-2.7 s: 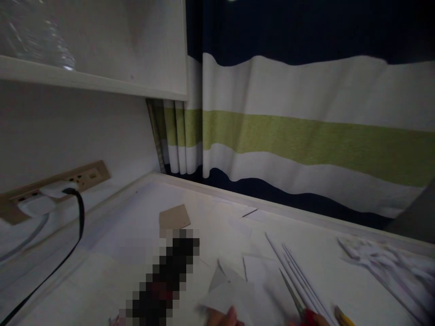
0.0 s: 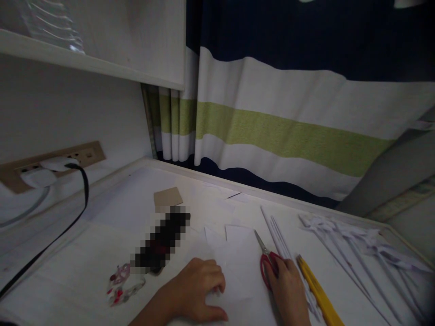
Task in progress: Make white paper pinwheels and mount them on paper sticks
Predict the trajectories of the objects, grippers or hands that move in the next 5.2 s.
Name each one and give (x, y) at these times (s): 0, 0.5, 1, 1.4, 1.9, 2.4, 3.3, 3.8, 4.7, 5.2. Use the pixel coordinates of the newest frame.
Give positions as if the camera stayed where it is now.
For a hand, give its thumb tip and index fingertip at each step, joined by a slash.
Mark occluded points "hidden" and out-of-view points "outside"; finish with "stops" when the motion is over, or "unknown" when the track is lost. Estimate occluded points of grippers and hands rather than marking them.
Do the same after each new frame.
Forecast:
white paper square with diagonal cuts: (221, 294) (219, 304) (226, 300) (226, 300) (226, 300) (225, 287) (223, 288) (219, 280) (211, 276) (211, 276)
yellow utility knife: (321, 294) (321, 294) (321, 294) (321, 294) (317, 287) (312, 271) (314, 269) (323, 279) (316, 271) (326, 283)
left hand: (229, 325)/(224, 298) (217, 307)/(217, 278) (210, 279)/(217, 260) (217, 262)/(222, 257) (229, 226)/(226, 230) (239, 260)/(241, 264) (237, 278)/(237, 282) (234, 278)/(234, 282) (232, 280)/(234, 282) unknown
right hand: (266, 262)/(272, 258) (266, 261)/(271, 259) (264, 263)/(263, 257) (275, 289)/(272, 279) (335, 308)/(325, 307) (321, 291)/(307, 283) (324, 285)/(321, 287) (336, 280)/(323, 267) (327, 276)/(327, 284) (312, 291)/(311, 294)

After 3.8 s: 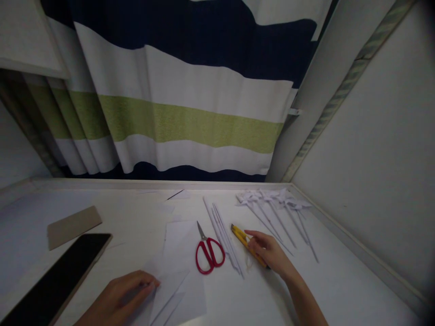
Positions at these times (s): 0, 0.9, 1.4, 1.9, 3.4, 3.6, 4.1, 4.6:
red-handled scissors: (207, 247) (207, 247) (207, 247) (207, 247) (194, 251) (187, 246) (182, 245) (182, 240)
right hand: (250, 242)/(244, 235) (245, 242)/(248, 248) (232, 262)/(232, 264) (228, 273)/(222, 263) (212, 278)/(206, 261) (214, 287)/(207, 265) (261, 290)/(257, 271) (264, 265)/(263, 250)

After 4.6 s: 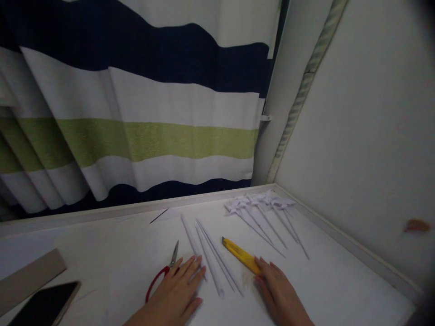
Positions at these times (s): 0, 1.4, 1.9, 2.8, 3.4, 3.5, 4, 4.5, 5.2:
red-handled scissors: (169, 270) (176, 250) (172, 282) stops
yellow utility knife: (245, 259) (264, 259) stops
left hand: (198, 300)/(210, 272) (197, 274)/(193, 280) (195, 272)/(188, 282) (192, 271)/(186, 282) outside outside outside outside outside
right hand: (259, 278)/(256, 260) (267, 235)/(265, 234) (267, 232)/(270, 233) (264, 242)/(268, 243) (252, 262)/(248, 257) (253, 261)/(246, 251) outside outside outside

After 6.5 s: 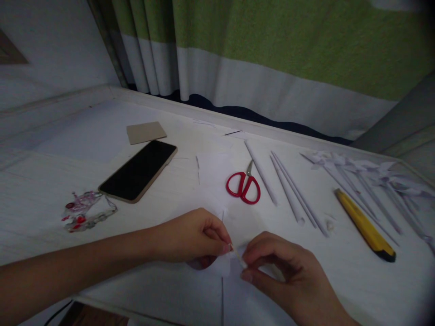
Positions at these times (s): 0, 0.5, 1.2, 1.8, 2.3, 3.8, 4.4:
white paper square with diagonal cuts: (226, 264) (226, 264) (226, 270) (223, 267) (223, 262) (224, 257) (222, 253)
small cotton swab pin: (232, 250) (236, 255) (235, 264) (231, 262) (232, 255) (232, 250) (232, 252)
left hand: (235, 251)/(234, 257) (235, 249)/(234, 253) (236, 257)/(235, 272) (230, 249)/(237, 261) (229, 244)/(237, 250) (229, 241)/(234, 251) (230, 241)/(239, 250)
right hand: (243, 273)/(245, 269) (246, 270)/(243, 264) (245, 281)/(238, 277) (232, 287)/(230, 276) (234, 279)/(234, 270) (233, 265)/(235, 265) (231, 267)/(235, 256)

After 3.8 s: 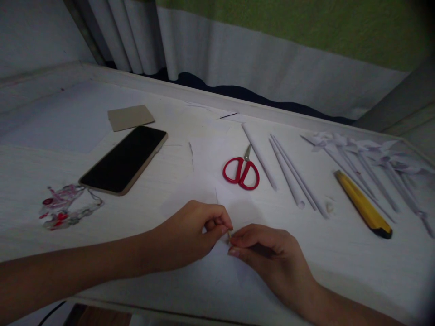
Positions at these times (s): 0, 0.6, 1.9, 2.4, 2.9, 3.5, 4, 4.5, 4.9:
white paper square with diagonal cuts: (221, 246) (219, 243) (222, 241) (228, 241) (234, 237) (235, 232) stops
small cotton swab pin: (229, 239) (229, 240) (231, 254) (232, 255) (228, 252) stops
left hand: (225, 230)/(231, 240) (226, 229)/(236, 238) (239, 274)/(236, 255) (237, 265)/(233, 255) (233, 266)/(234, 254) (232, 266)/(234, 256) (231, 262)/(233, 251) (234, 265)/(234, 253) (235, 265)/(236, 254)
right hand: (231, 253)/(233, 253) (229, 256)/(233, 244) (238, 254)/(237, 249) (234, 256)/(236, 252) (281, 240)/(265, 227) (267, 236)/(268, 238) (264, 248)/(268, 236) (270, 234)/(273, 238) (260, 240)/(255, 232)

